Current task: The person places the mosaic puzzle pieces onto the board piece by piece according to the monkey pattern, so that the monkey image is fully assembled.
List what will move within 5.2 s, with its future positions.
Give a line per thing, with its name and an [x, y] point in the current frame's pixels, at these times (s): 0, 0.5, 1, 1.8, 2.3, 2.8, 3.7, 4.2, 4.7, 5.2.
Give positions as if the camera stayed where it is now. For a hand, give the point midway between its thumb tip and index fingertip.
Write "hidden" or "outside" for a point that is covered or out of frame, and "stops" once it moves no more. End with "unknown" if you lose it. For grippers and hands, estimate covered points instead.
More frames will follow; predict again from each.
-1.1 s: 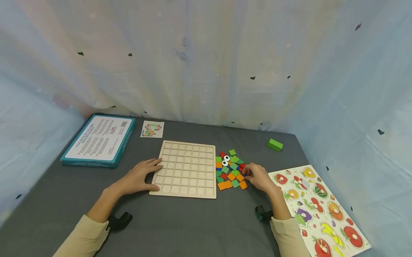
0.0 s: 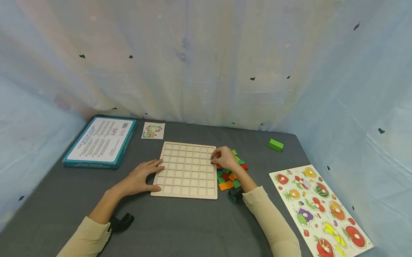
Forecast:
orange square tile: [245, 185] [245, 185] [245, 185] [245, 185] [245, 185] hidden hidden [245, 186] [246, 186] [211, 164]
right hand: [209, 160] [210, 163] [207, 173] [230, 160] [232, 165] [207, 172] [222, 175] [240, 188] [241, 187] [208, 163]

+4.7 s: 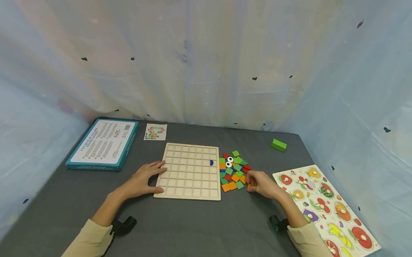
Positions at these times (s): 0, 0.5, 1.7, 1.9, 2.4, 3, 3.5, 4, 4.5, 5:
orange square tile: [250, 187] [214, 165] [206, 163] stops
red quarter-circle tile: [248, 167] [248, 167] [248, 167] [248, 167] [248, 167] [248, 167] [248, 166] [234, 150] [207, 156] [206, 156]
right hand: [245, 187] [211, 164] [203, 164] [204, 162] [225, 161] [241, 164] [245, 167] [229, 151] [203, 155] [205, 152]

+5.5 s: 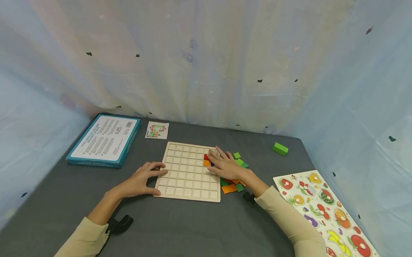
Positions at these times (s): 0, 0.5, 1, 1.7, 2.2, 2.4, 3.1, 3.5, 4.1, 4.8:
red quarter-circle tile: [247, 173] [247, 173] [247, 173] [248, 171] [217, 166] [211, 167] [208, 170] stops
right hand: [205, 162] [207, 160] [238, 167] [243, 172] [212, 167] [206, 169] [207, 176] [206, 182] [202, 182] [238, 171]

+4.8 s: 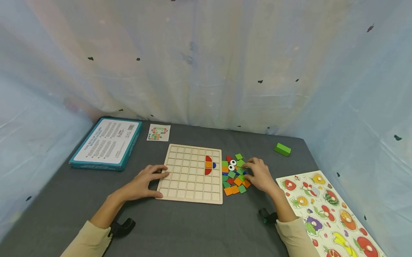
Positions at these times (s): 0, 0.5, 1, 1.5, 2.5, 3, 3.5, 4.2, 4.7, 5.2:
green square tile: [241, 171] [241, 171] [238, 168] [204, 169] [201, 170] stops
round white eye tile: [233, 163] [233, 163] [233, 163] [233, 163] [233, 163] [233, 163] [233, 163] [233, 163] [229, 160] [202, 163]
right hand: [240, 173] [240, 175] [235, 170] [204, 169] [196, 181] [199, 179] [225, 166] [230, 164] [224, 160] [198, 163]

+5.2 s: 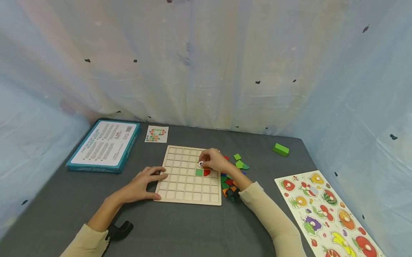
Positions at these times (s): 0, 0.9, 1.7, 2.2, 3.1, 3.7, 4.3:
lime green square tile: [239, 164] [239, 164] [241, 163] [238, 161] [200, 158] stops
lime green square tile: [237, 157] [237, 157] [237, 157] [237, 157] [237, 157] [237, 156] [231, 150]
right hand: [197, 164] [194, 174] [234, 168] [231, 165] [197, 156] [234, 156] [227, 150]

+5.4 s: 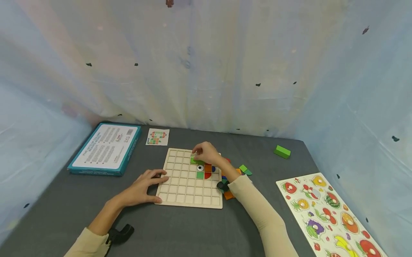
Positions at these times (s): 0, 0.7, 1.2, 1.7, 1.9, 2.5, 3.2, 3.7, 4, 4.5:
lime green square tile: [243, 168] [243, 168] [243, 167] [244, 168] [244, 167] [200, 154] [186, 159] stops
right hand: [191, 156] [236, 161] [240, 169] [240, 169] [239, 169] [197, 152] [182, 159] [183, 157] [182, 166] [214, 163]

